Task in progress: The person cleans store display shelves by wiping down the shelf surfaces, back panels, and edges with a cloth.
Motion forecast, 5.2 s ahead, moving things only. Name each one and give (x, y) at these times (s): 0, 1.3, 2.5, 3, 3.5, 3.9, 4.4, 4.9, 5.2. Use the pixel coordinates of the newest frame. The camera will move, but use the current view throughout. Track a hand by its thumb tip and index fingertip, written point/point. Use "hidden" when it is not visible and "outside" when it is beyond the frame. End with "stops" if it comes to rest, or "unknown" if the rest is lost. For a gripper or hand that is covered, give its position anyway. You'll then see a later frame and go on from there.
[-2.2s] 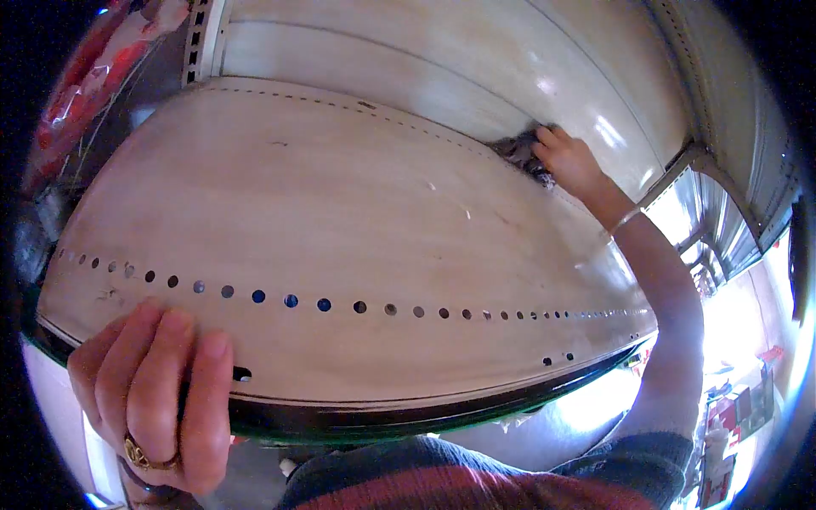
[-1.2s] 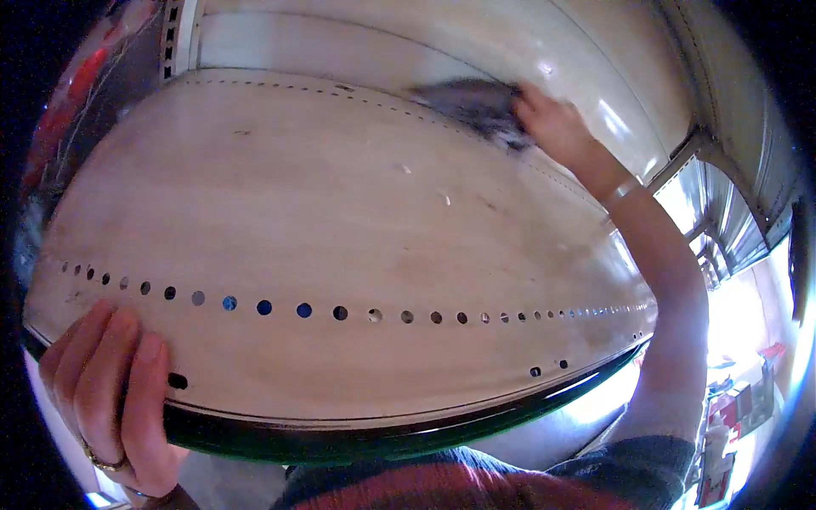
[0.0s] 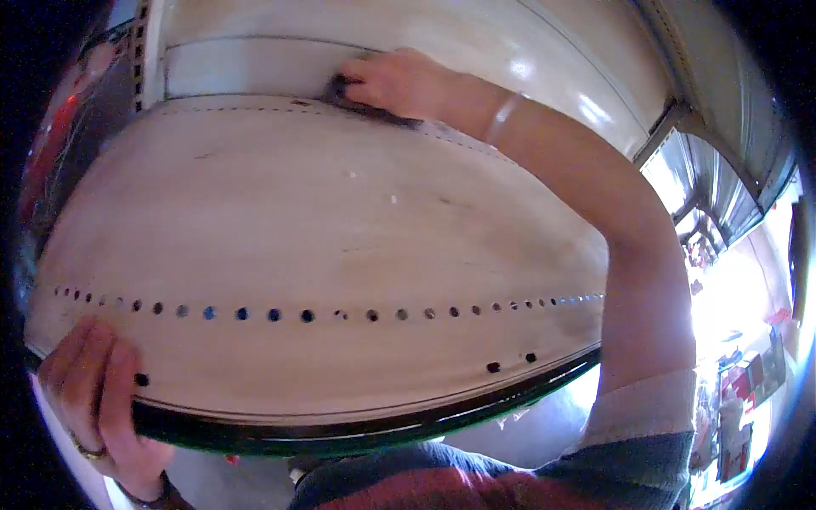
gray cleaning cloth: (351, 97) (570, 174) (431, 115) (560, 168) (258, 86) (474, 130) (579, 182) (480, 135) (349, 49)
left hand: (141, 382)/(106, 348) (109, 383)/(76, 336) (103, 376)/(70, 328) (113, 377)/(85, 336) (145, 388)/(119, 347) (134, 385)/(113, 347) (135, 395)/(109, 342) (137, 390)/(120, 363) (141, 389)/(117, 363)
right hand: (380, 102)/(373, 96) (572, 172)/(568, 167) (465, 128)/(460, 122) (573, 177)/(572, 176) (305, 92)/(299, 91) (505, 145)/(497, 144) (589, 188)/(588, 186) (465, 111)/(456, 113) outside

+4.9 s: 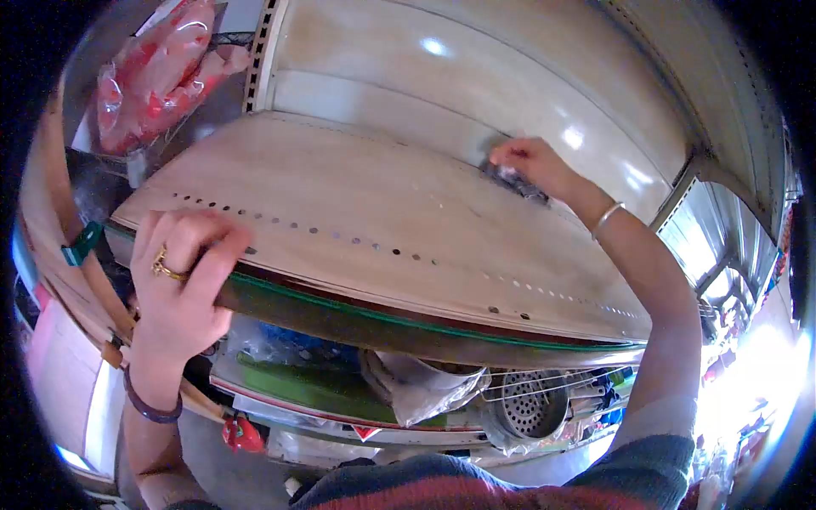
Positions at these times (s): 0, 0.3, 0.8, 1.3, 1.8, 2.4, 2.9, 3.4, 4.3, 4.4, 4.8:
gray cleaning cloth: (513, 178) (420, 104) (307, 131) (266, 122) (226, 148) (218, 156) (238, 128) (191, 148) (264, 128) (244, 138) (186, 146)
right hand: (502, 159)/(496, 161) (469, 58)/(457, 54) (290, 127)/(310, 113) (276, 136)/(243, 136) (256, 145)/(208, 150) (258, 142)/(216, 146) (244, 134)/(241, 123) (187, 142)/(193, 139) (215, 124)/(205, 99) (204, 127)/(194, 108) (214, 142)/(193, 148)

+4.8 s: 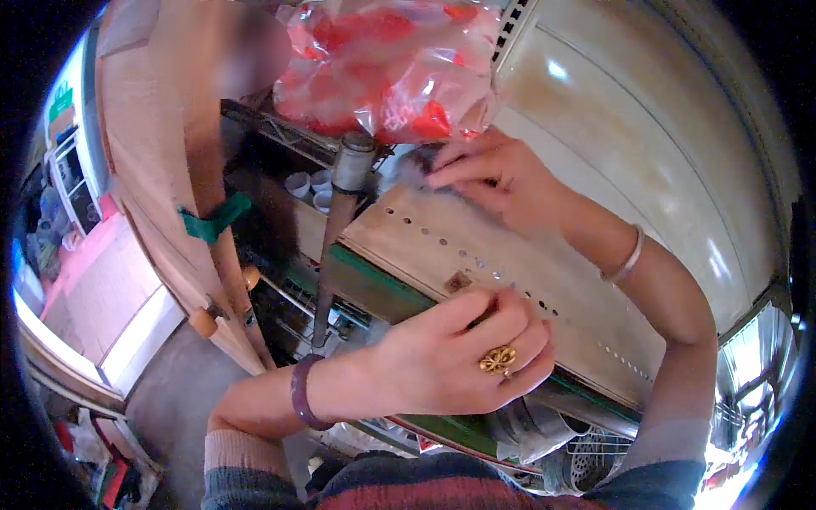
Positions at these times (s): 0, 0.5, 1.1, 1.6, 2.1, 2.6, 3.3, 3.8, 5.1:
gray cleaning cloth: (427, 168) (429, 158) (434, 160) (386, 201) (401, 178) (365, 195) (367, 194) (398, 213) (529, 187)
right hand: (465, 180)/(442, 177) (463, 183)/(423, 178) (463, 198)/(425, 186) (450, 200)/(403, 199) (435, 194)/(404, 176) (414, 212)/(392, 204) (428, 205)/(379, 202) (457, 245)/(396, 245) (543, 161)/(536, 131)

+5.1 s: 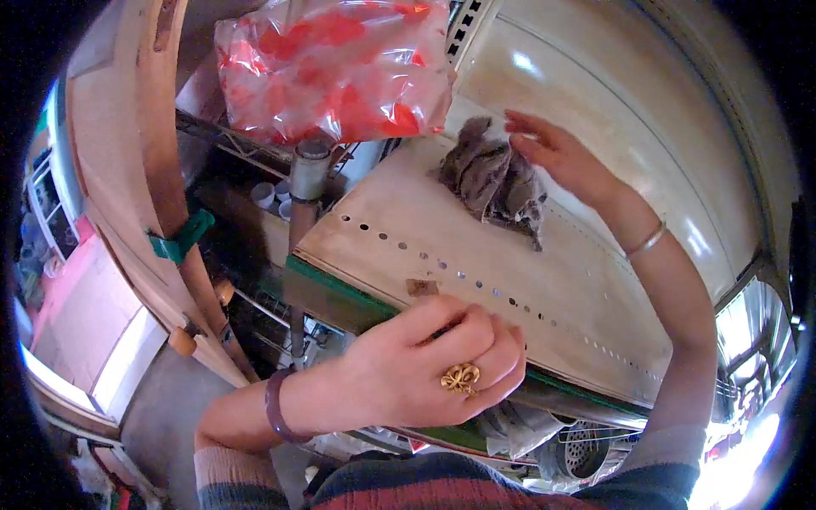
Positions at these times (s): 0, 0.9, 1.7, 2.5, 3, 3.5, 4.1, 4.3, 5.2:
gray cleaning cloth: (495, 181) (427, 170) (477, 164) (515, 190) (495, 205) (612, 282) (522, 201) (473, 229) (618, 304)
left hand: (479, 349)/(509, 345) (480, 355)/(501, 347) (475, 353)/(505, 346) (471, 353)/(516, 340) (479, 347)/(514, 336) (486, 346)/(512, 339) (483, 348)/(507, 340) (478, 349)/(509, 339) (622, 340)/(608, 258)
right hand: (507, 154)/(499, 124) (482, 194)/(448, 180) (464, 155)/(440, 139) (537, 207)/(521, 188) (522, 226)/(509, 218) (620, 289)/(611, 279) (538, 230)/(540, 229) (518, 253)/(502, 241) (736, 392)/(742, 361)

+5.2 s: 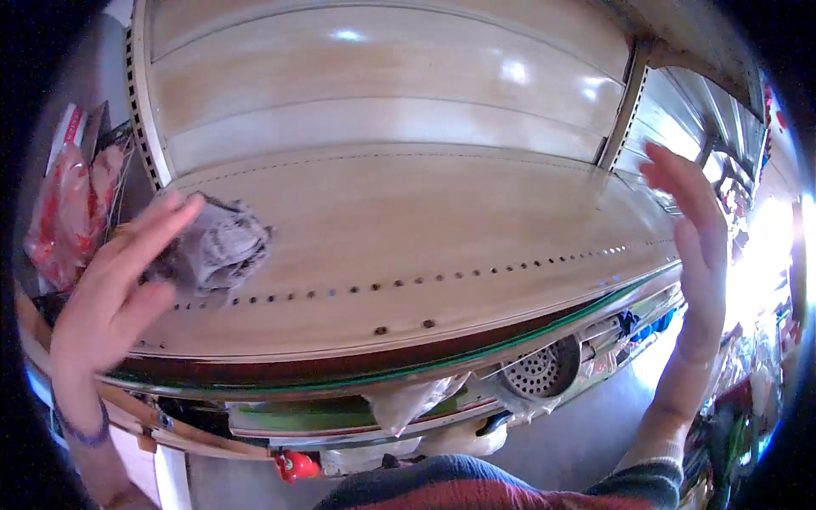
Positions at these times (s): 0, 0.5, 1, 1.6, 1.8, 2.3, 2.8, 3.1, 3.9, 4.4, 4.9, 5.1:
gray cleaning cloth: (219, 247) (533, 201) (532, 216) (662, 225) (665, 236) (673, 235) (659, 217) (681, 239) (667, 229) (671, 211) (668, 226) (665, 218)
left hand: (179, 302)/(183, 214) (538, 190)/(559, 182) (487, 213)/(539, 195) (651, 215)/(663, 211) (652, 226)/(667, 229) (660, 226)/(675, 234) (652, 220)/(661, 222) (672, 232)/(684, 238) (661, 235)/(668, 231) (665, 205)/(674, 199) (665, 229)/(675, 215) (667, 226)/(667, 198)
right hand: (680, 217)/(658, 156) (698, 330)/(691, 311) (665, 281)/(693, 257) (670, 264)/(675, 251) (673, 268)/(675, 254) (675, 273)/(679, 260) (683, 271)/(689, 256) stops

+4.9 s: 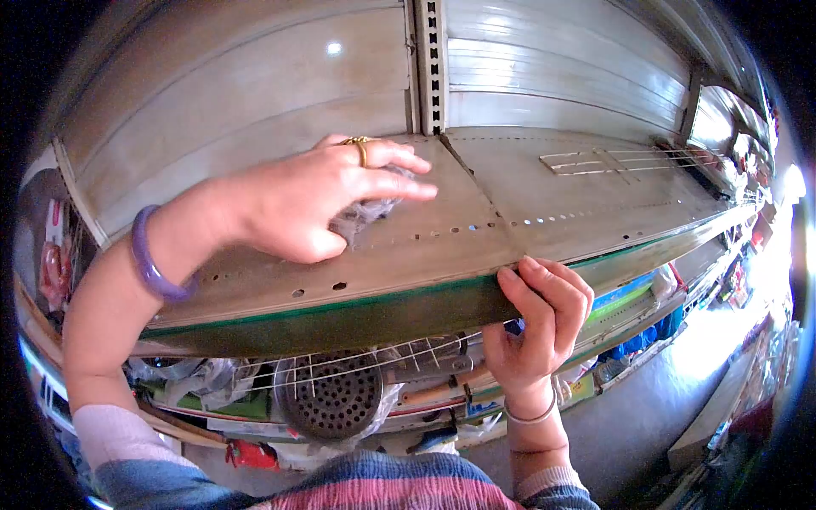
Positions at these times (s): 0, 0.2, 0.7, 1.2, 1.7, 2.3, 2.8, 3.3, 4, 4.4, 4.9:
gray cleaning cloth: (367, 210) (345, 198) (409, 210) (398, 239) (407, 234) (497, 229) (457, 222) (491, 222) (342, 214) (324, 202) (428, 175)
left hand: (355, 221)/(405, 178) (345, 216)/(375, 149) (385, 251)/(425, 202) (389, 268)/(416, 251) (363, 280)/(393, 257) (423, 258)/(433, 253) (410, 256)/(437, 228) (456, 238)/(480, 218) (343, 245)/(366, 225) (337, 221)/(354, 205) (419, 193)/(431, 178)
right hand: (504, 309)/(505, 275) (505, 309)/(502, 271) (505, 307)/(501, 273) (506, 302)/(502, 274) (506, 306)/(500, 274) (507, 312)/(503, 283) (512, 316)/(526, 288) (507, 307)/(510, 285) stops

